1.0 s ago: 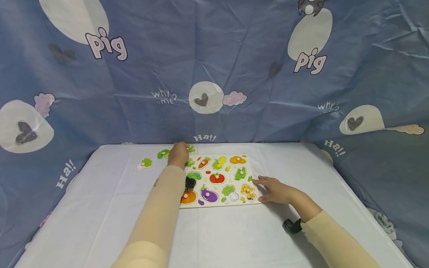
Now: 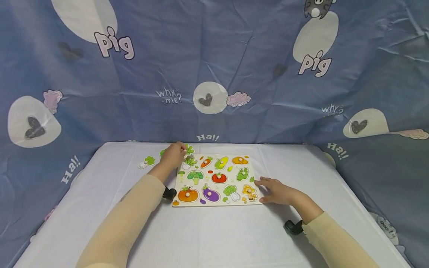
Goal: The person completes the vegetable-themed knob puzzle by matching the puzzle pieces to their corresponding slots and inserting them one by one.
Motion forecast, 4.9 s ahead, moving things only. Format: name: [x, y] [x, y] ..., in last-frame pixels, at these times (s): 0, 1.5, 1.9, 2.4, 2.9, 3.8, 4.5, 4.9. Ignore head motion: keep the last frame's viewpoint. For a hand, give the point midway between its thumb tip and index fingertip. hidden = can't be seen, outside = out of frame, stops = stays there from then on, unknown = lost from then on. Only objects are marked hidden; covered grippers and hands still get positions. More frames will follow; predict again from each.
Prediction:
white radish puzzle piece with green leaves: [188, 151] [190, 162] stops
green broccoli puzzle piece: [164, 153] [164, 153] [164, 153] [164, 153] [165, 152] [169, 152] [169, 154] [175, 155]
left hand: [182, 150] [183, 163] [183, 163] [184, 160] [169, 150] [164, 151] [162, 152] [168, 153]

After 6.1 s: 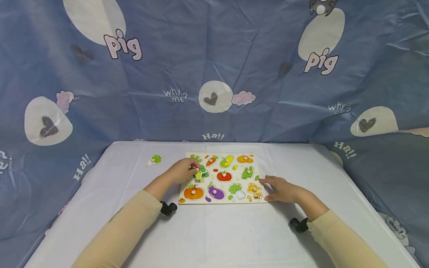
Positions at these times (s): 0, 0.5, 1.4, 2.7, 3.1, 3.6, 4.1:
left hand: [194, 170] [197, 174] [197, 174] [152, 158] stops

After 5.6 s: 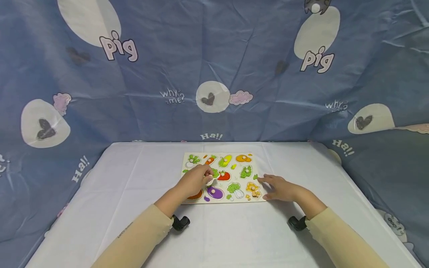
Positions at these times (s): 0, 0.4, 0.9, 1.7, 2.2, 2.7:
green and white cabbage puzzle piece: [213, 176] [225, 182] [232, 189] [235, 189] [236, 192] hidden
left hand: [209, 177] [221, 183] [225, 189] [230, 189] [233, 191] unknown

